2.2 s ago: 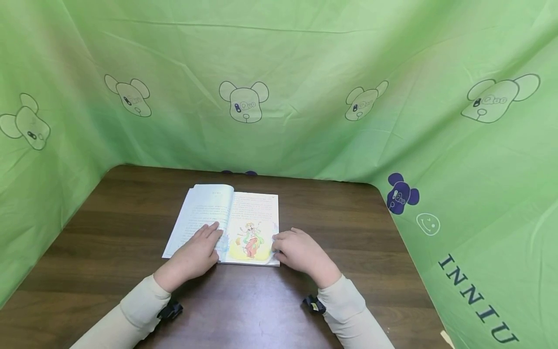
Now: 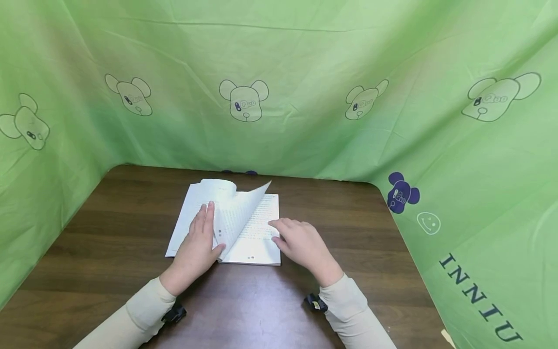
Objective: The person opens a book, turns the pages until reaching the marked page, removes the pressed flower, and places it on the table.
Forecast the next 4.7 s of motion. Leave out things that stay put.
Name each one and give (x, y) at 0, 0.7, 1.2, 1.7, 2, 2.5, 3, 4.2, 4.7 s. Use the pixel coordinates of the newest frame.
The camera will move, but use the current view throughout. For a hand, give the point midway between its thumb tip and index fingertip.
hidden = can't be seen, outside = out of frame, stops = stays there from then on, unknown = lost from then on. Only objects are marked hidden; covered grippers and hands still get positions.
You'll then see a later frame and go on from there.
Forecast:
left hand: (232, 225) (236, 230) (238, 232) (236, 240) (235, 240) (235, 241) (235, 240) (244, 246) (241, 238)
right hand: (287, 231) (287, 252) unknown

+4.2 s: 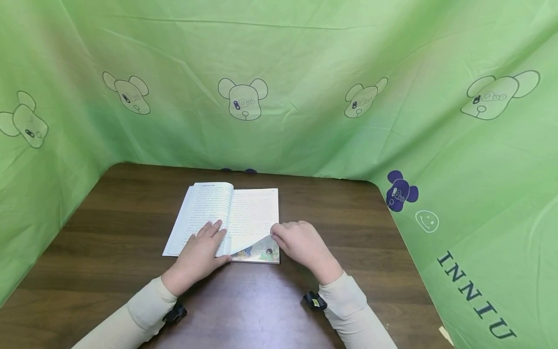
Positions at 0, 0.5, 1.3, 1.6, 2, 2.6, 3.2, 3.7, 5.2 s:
left hand: (243, 244) (240, 236) (237, 228) (238, 230) (238, 232) (238, 237) (234, 239) (234, 239) (244, 245)
right hand: (289, 235) (286, 226) (284, 251) (285, 253) (284, 252) (285, 253) (286, 254) (289, 252) (286, 236)

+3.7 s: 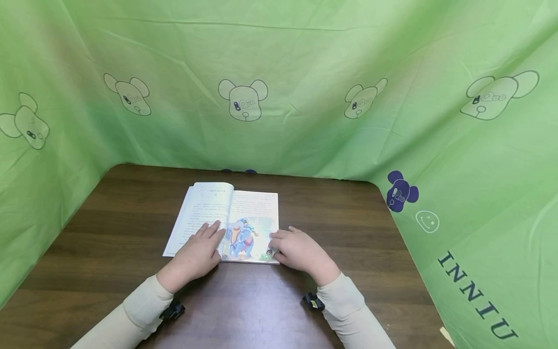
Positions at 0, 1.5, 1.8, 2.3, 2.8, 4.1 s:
left hand: (234, 240) (244, 246) (243, 243) (239, 235) (231, 225) (232, 237)
right hand: (290, 252) (286, 236) (284, 233) (284, 229) (287, 241) (289, 242)

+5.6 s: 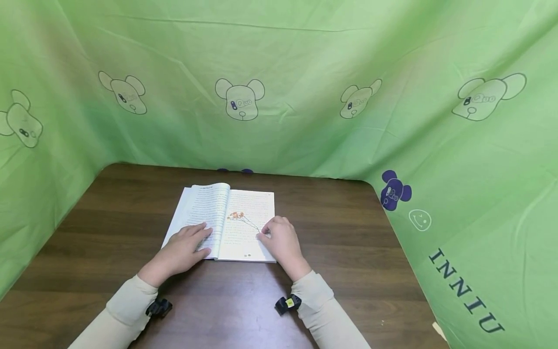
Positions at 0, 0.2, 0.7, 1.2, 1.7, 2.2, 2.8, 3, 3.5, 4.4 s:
pressed orange flower with thin stem: (243, 219) (244, 219) (243, 222) (243, 222) (242, 220) (251, 211) (281, 203) (289, 203) (294, 207) (295, 209)
right hand: (276, 235) (275, 234) (277, 232) (279, 232) (279, 231) (289, 222) (314, 216) (320, 216) (325, 219) (325, 222)

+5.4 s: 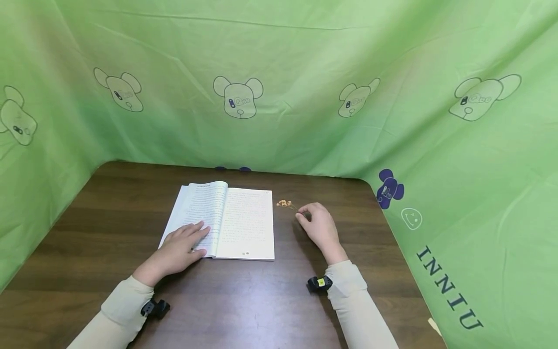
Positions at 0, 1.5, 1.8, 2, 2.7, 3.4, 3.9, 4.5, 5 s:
left hand: (222, 239) (223, 239) (223, 238) (222, 236) (213, 227) (210, 217) (213, 219) (213, 216) (213, 212)
right hand: (313, 213) (277, 243) (277, 244) stops

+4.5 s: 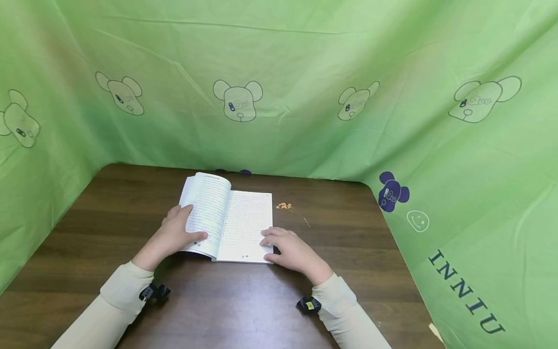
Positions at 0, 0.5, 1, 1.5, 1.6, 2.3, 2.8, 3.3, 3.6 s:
book with yellow cover: (223, 221) (225, 219) (225, 218) (225, 218) (226, 217) (234, 220) (243, 222) stops
left hand: (213, 219) (213, 215) (206, 208) (202, 205) (204, 205) (222, 214) (238, 218) (252, 220) (259, 224)
right hand: (278, 251) (278, 251) (279, 252) (279, 251) (279, 251) (279, 252) (280, 252) (281, 245) (282, 235)

